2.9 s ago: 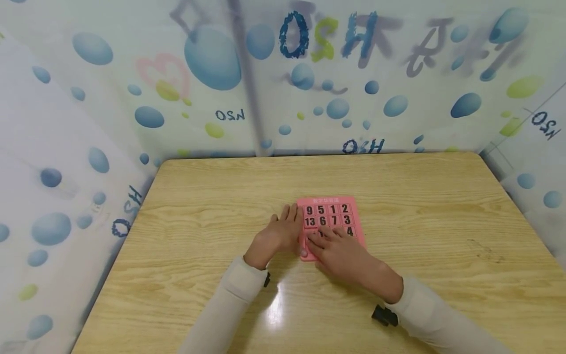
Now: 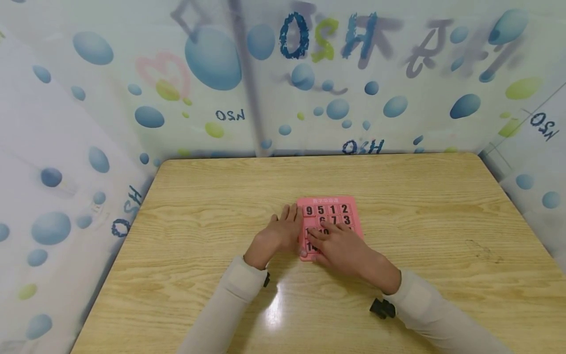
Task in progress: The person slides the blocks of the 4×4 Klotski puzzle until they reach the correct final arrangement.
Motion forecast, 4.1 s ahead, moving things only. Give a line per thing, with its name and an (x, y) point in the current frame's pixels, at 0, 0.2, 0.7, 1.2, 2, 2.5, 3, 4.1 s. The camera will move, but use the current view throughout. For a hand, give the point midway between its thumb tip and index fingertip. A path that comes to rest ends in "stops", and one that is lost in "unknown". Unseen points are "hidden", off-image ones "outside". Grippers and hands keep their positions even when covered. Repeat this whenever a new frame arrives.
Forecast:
pink number 9 tile: (309, 210) (309, 210) (309, 210) (309, 214) (310, 222) stops
pink number 5 tile: (321, 209) (321, 209) (321, 209) (321, 209) (321, 209) (315, 210) (309, 211) (309, 210)
right hand: (304, 247) (304, 248) (304, 235) (303, 228) (309, 229) (309, 223) (302, 224) (332, 220)

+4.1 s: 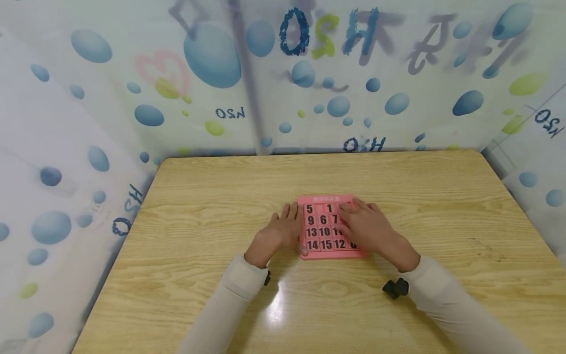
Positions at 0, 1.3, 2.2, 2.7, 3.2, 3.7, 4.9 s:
pink number 3 tile: (347, 219) (347, 219) (346, 211) stops
pink number 4 tile: hidden (350, 230) (349, 222) (348, 218) (348, 218) (348, 218) hidden
pink number 8 tile: (353, 245) (353, 243) (352, 234) (351, 231) (351, 230) (351, 230) hidden
right hand: (332, 219) (348, 248) (347, 250) (344, 245) (308, 259) (310, 259) (313, 237)

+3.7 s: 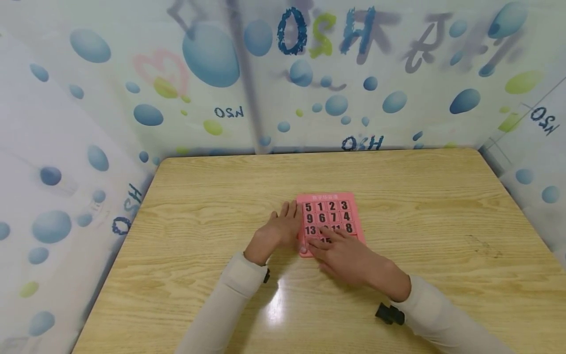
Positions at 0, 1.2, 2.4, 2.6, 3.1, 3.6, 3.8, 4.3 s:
pink number 14 tile: (312, 243) hidden hidden hidden hidden (324, 242) stops
pink number 13 tile: (310, 230) (310, 230) (311, 236) (311, 238) (311, 242) stops
pink number 9 tile: (310, 218) (310, 218) (310, 225) (310, 226) (310, 230) stops
pink number 15 tile: (326, 241) hidden hidden hidden hidden hidden (338, 242) (338, 242)
right hand: (308, 257) (312, 235) (304, 228) (304, 230) (306, 233) (311, 225) (314, 219) (310, 220)

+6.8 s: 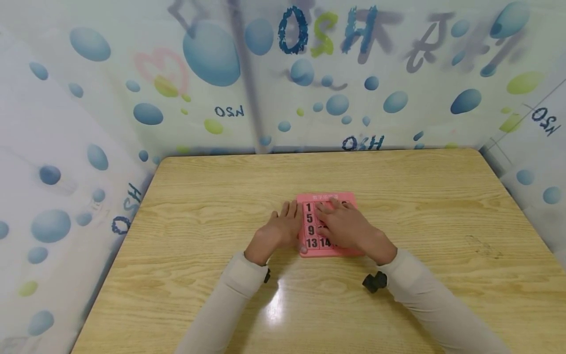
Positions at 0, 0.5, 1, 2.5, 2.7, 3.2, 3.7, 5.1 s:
pink number 4 tile: hidden hidden hidden (347, 216) (347, 216) (345, 209) stops
right hand: (312, 220) (333, 216) (337, 216) (342, 229) (342, 230) (341, 224) (340, 219) (346, 234)

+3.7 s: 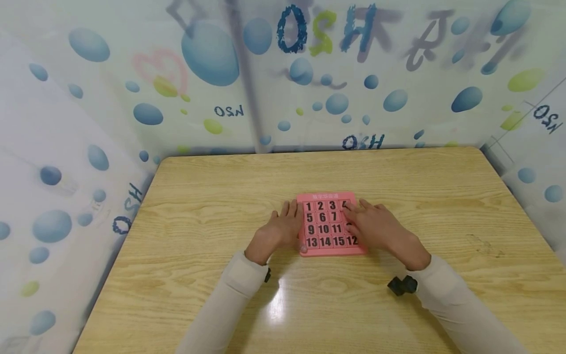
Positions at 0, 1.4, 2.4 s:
right hand: (340, 219) (346, 234) unknown

